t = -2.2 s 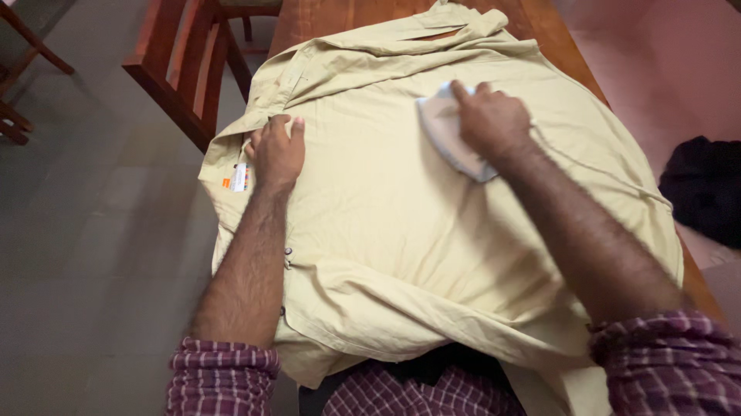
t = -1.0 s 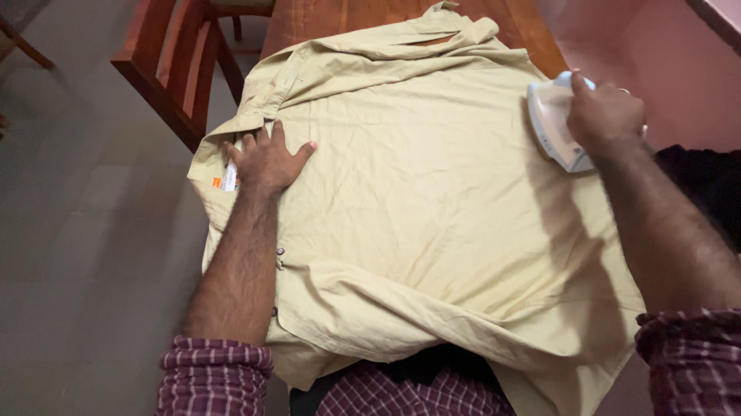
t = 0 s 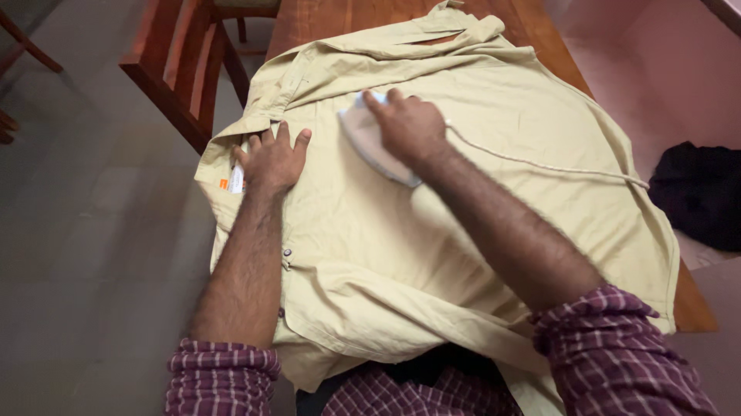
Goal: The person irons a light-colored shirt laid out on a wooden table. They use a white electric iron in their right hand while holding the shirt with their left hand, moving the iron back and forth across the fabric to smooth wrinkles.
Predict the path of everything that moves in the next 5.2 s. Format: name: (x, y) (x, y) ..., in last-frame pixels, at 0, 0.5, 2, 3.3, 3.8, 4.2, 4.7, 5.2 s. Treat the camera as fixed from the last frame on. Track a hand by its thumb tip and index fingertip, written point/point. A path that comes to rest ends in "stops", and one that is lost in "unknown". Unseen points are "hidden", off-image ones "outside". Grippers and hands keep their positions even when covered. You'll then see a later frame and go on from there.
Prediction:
white and light-blue electric iron: (383, 138) (498, 114) (592, 74) (525, 162) (606, 161) (600, 155) (425, 212) (406, 244)
right hand: (390, 121)/(367, 94) (510, 101)/(497, 67) (608, 77)/(625, 38) (537, 151)/(543, 121) (638, 144)/(643, 133) (618, 152)/(634, 125) (459, 230)/(449, 202) (442, 257)/(428, 229)

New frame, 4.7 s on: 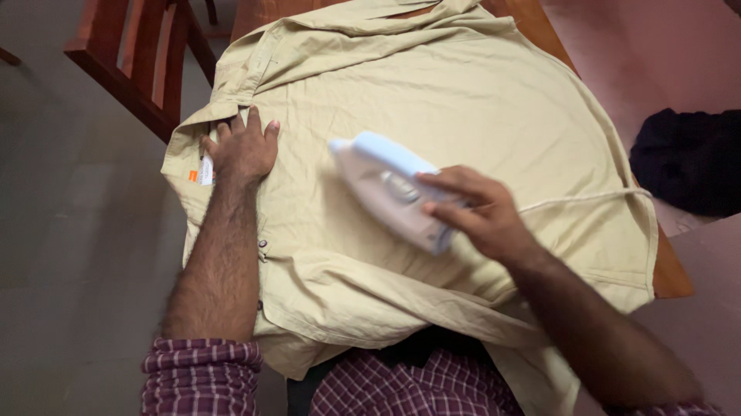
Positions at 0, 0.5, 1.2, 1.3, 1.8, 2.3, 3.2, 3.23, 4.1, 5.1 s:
white and light-blue electric iron: (397, 192) (380, 225) (576, 173) (592, 173) (586, 168) (413, 216) (536, 183) (547, 182) (575, 169) (402, 198)
right hand: (431, 209)/(420, 181) (416, 236)/(401, 209) (606, 181)/(617, 156) (619, 177)/(632, 154) (603, 181)/(619, 150) (458, 243)/(444, 209) (567, 199)/(574, 169) (575, 196)/(582, 166) (566, 144)/(578, 124) (390, 194)/(386, 165)

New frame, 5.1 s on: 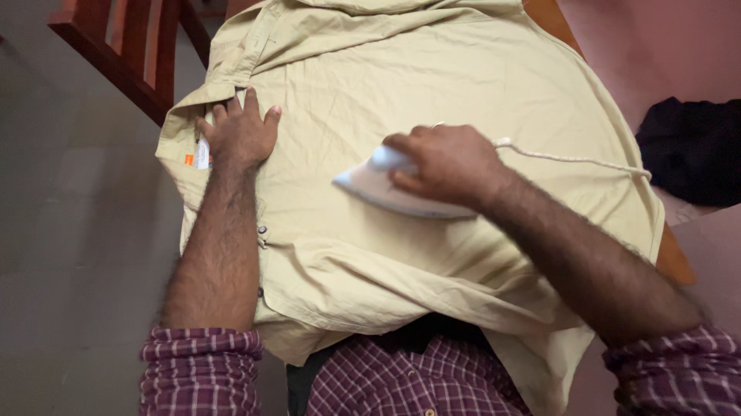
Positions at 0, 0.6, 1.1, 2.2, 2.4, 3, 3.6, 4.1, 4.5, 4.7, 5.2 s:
white and light-blue electric iron: (408, 185) (523, 106) (557, 99) (451, 78) (375, 109) (382, 97) (508, 72) (561, 80) (563, 80) (565, 83) (433, 77)
right hand: (396, 180)/(391, 149) (518, 75)/(539, 57) (550, 71)/(588, 52) (464, 57)/(449, 38) (387, 83)/(359, 64) (379, 89)/(361, 47) (516, 52)/(519, 12) (568, 61)/(580, 17) (568, 56)/(577, 20) (570, 56)/(577, 24) (429, 58)/(417, 23)

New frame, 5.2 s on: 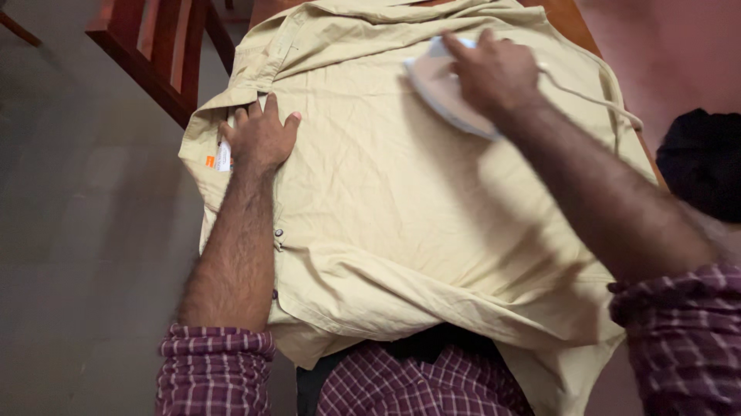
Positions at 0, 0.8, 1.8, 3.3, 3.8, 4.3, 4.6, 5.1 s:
white and light-blue electric iron: (456, 88) (428, 101) (602, 100) (418, 116) (516, 94) (582, 101) stops
left hand: (294, 117)/(268, 96) (289, 115)/(269, 95) (294, 116)/(268, 93) (287, 116)/(267, 94) (293, 117)/(266, 95) (306, 119)/(268, 95) (298, 106)/(269, 93) (318, 128)/(306, 100)
right hand: (453, 69)/(443, 34) (438, 82)/(418, 44) (610, 78)/(625, 43) (430, 99)/(405, 64) (534, 79)/(526, 39) (595, 84)/(601, 47) (598, 87)/(606, 49) (586, 81)/(601, 57)

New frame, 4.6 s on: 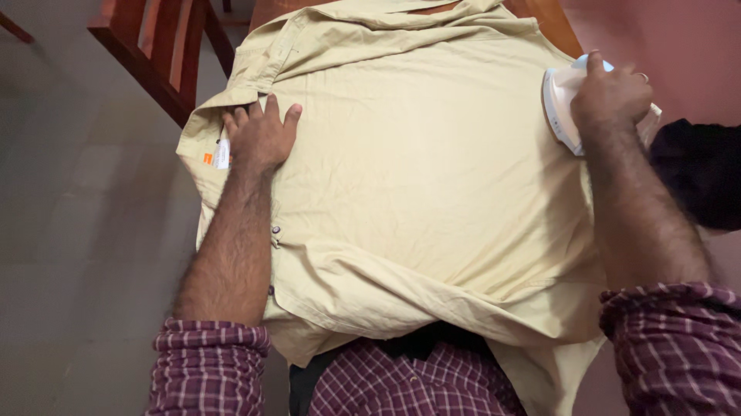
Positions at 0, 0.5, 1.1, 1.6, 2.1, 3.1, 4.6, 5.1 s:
white and light-blue electric iron: (579, 104) (575, 107) (479, 98) (356, 183) (454, 127) (596, 117) (528, 124) (595, 126)
left hand: (298, 109)/(269, 97) (318, 130)/(305, 103) (314, 121)/(301, 100) (279, 92)/(280, 95) (302, 120)/(284, 102) stops
right hand: (592, 89)/(598, 51) (580, 83)/(594, 59) (484, 77)/(482, 46) (352, 167)/(327, 133) (463, 108)/(449, 74) (601, 87)/(612, 58) (538, 99)/(534, 72) (605, 98)/(617, 73)

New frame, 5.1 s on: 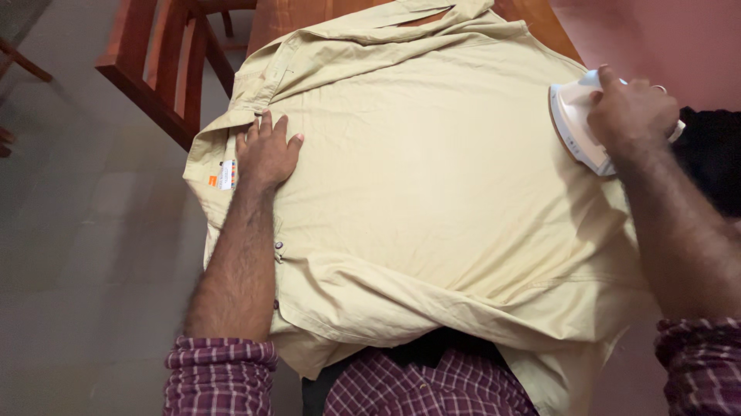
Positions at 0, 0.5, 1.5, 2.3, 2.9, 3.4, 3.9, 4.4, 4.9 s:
white and light-blue electric iron: (589, 122) (572, 117) (407, 203) (595, 129) (575, 136) (446, 217) (479, 182) (598, 140) (612, 139)
right hand: (596, 94)/(607, 69) (570, 90)/(575, 58) (412, 185)/(386, 156) (602, 100)/(612, 76) (579, 114)/(583, 84) (453, 205)/(433, 176) (482, 170)/(470, 138) (603, 111)/(616, 85) (617, 108)/(632, 82)

